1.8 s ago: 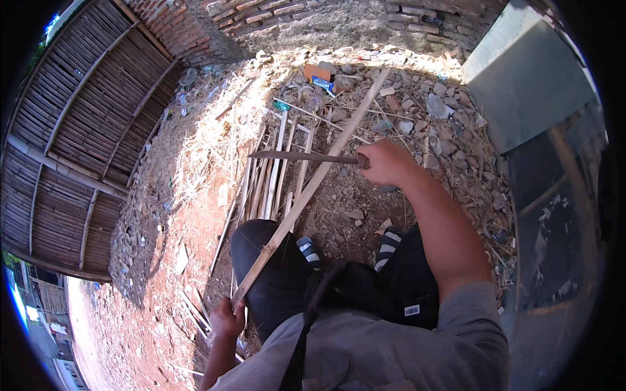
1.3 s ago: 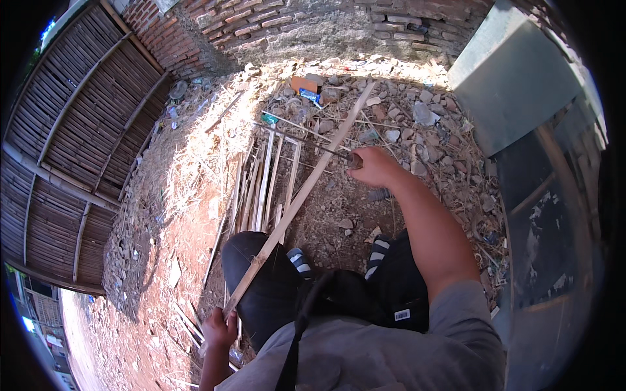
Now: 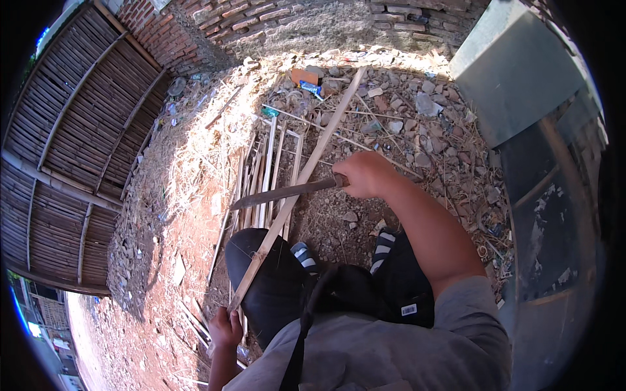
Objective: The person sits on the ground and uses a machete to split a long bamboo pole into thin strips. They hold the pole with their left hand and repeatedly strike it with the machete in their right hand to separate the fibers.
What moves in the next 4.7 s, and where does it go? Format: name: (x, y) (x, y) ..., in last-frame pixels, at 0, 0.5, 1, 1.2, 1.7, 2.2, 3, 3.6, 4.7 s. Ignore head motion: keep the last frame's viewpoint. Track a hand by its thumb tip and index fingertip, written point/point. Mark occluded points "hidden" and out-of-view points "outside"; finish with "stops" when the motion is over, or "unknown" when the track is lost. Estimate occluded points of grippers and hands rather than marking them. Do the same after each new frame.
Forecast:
machete: (291, 191) (299, 152) (336, 115) (299, 179) (288, 205) (292, 184) (308, 161) (299, 163) (318, 136)
right hand: (347, 188)/(350, 178) (350, 176)/(354, 166) (367, 153)/(373, 145) (355, 183)/(355, 171) (346, 197)/(350, 182) (351, 189)/(351, 177) (362, 175)/(363, 168) (348, 190)/(347, 173) (368, 158)/(370, 152)

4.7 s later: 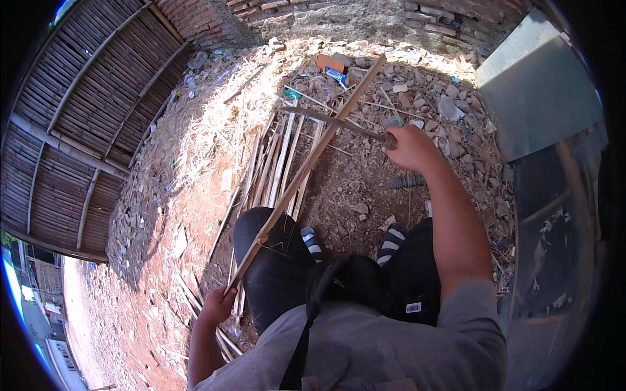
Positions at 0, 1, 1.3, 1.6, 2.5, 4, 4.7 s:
machete: (340, 123) (316, 179) (311, 178) (309, 175) (302, 171) (283, 194) (338, 114)
long bamboo strip: (298, 180) (275, 166) (276, 163) (281, 166) (297, 174) (300, 192) (304, 193)
left hand: (234, 289)/(232, 297) (243, 289)/(239, 306) (244, 289)/(244, 305) (243, 290)/(242, 304) (236, 290)/(233, 296) (228, 294)/(224, 302) (227, 290)/(223, 294)
right hand: (388, 151)/(390, 146) (376, 171)/(374, 165) (372, 173)/(371, 166) (368, 171)/(366, 164) (364, 170)/(363, 159) (340, 196)/(344, 187) (374, 154)/(377, 147)

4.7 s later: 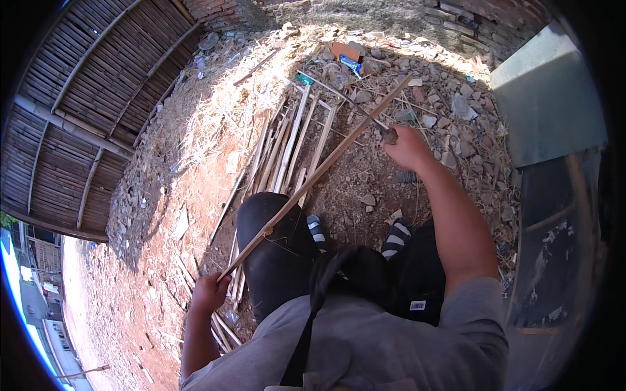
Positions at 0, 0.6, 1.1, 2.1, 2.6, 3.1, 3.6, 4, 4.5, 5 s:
machete: (352, 103) (326, 128) (316, 134) (313, 166) (342, 111) (303, 181) (296, 197) (298, 197) (298, 205) (300, 168)
long bamboo strip: (311, 181) (305, 170) (303, 168) (308, 175) (312, 180) (310, 174) (315, 178) (313, 176) (314, 169) (310, 165)
left hand: (228, 277)/(223, 281) (230, 279)/(226, 284) (226, 279)/(221, 284) (225, 278)/(221, 282) (227, 275)/(218, 277) (246, 277)/(228, 279) (252, 277)/(235, 280) stops
right hand: (386, 146)/(389, 139) (368, 162)/(372, 149) (368, 163)/(372, 149) (374, 166)/(377, 154) (381, 151)/(390, 140) (356, 190)/(362, 177) (352, 196)/(354, 184) (353, 193)/(357, 179) (354, 194)/(355, 185) (356, 181)/(359, 173)

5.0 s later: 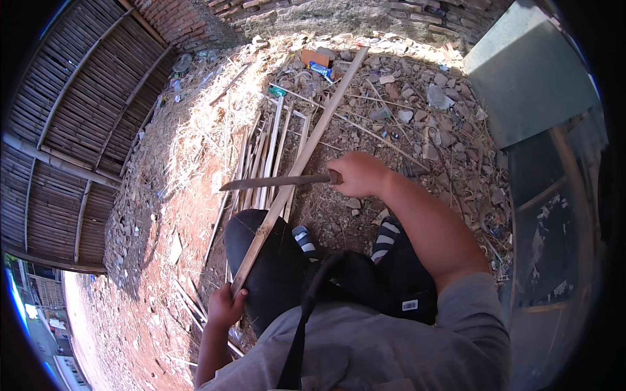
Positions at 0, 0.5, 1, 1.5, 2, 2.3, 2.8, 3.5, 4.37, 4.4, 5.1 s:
machete: (281, 181) (322, 130) (331, 107) (326, 116) (334, 109) (353, 105) (384, 88) (393, 74) (337, 113) (352, 105) (326, 130)
long bamboo strip: (292, 176) (303, 199) (298, 188) (299, 186) (308, 193) (308, 194) (310, 193) (307, 193) (306, 190) (306, 191) (301, 184)
left hand: (247, 291)/(233, 295) (235, 306)/(231, 308) (240, 304)/(236, 310) (240, 302)/(237, 308) (235, 299)/(229, 297) (234, 299)/(228, 300) (235, 299)/(229, 299) (237, 297)/(231, 298) (236, 298)/(228, 293) stops
right hand: (338, 187)/(340, 179) (365, 163)/(369, 151) (368, 152)/(374, 140) (368, 157)/(373, 141) (374, 150)/(379, 136) (387, 147)/(392, 134) (400, 133)/(409, 129) (406, 126)/(414, 121) (381, 156)/(385, 145) (385, 150)/(389, 140) (373, 165)/(376, 148)

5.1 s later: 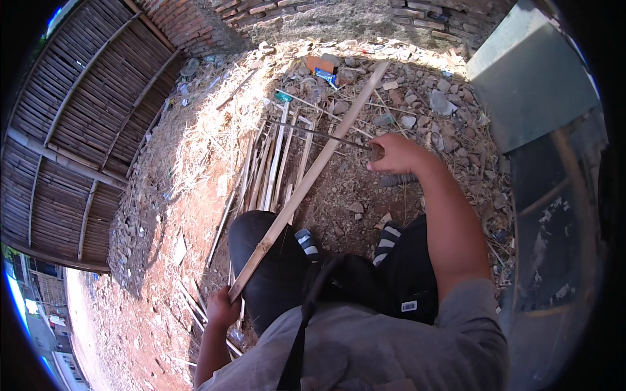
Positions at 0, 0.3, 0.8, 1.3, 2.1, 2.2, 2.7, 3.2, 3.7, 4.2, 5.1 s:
machete: (326, 136) (360, 111) (323, 128) (311, 141) (306, 164) (300, 163) (302, 156) (300, 156) (296, 165) (290, 183) (308, 147)
right hand: (371, 169)/(375, 153) (381, 150)/(385, 137) (372, 160)/(374, 152) (358, 169)/(357, 160) (356, 181)/(355, 176) (353, 177)/(351, 172) (352, 174)/(351, 169) (352, 176)/(349, 169) (351, 179)/(349, 172) (350, 182)/(347, 175) (353, 173)/(353, 165)

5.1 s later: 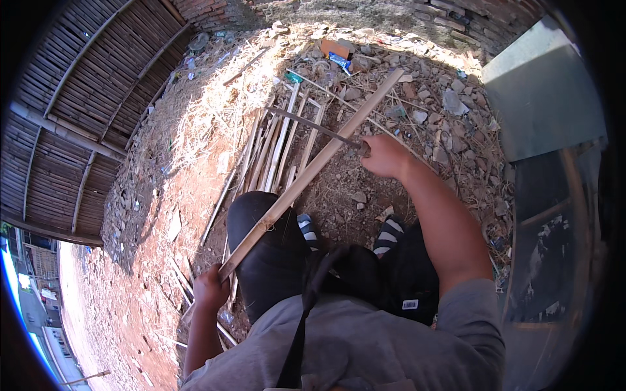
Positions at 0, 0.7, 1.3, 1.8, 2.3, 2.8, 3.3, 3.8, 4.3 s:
machete: (321, 129) (298, 175) (322, 152) (321, 142) (310, 153) (342, 115) (319, 143) (351, 101) (355, 101)
left hand: (224, 277)/(219, 266) (224, 276)/(220, 266) (223, 274)/(219, 263) (220, 277)/(218, 264) (219, 276)/(218, 265) (232, 276)/(226, 278) (230, 277)/(224, 279) (231, 273)/(224, 277) (227, 272)/(219, 273)
right hand: (365, 161)/(366, 153) (354, 179)/(358, 166) (375, 170)/(374, 164) (378, 164)/(374, 158) (377, 166)/(372, 161) (388, 150)/(389, 139) (375, 163)/(374, 150) (389, 138)/(392, 131) (394, 140)/(397, 131)

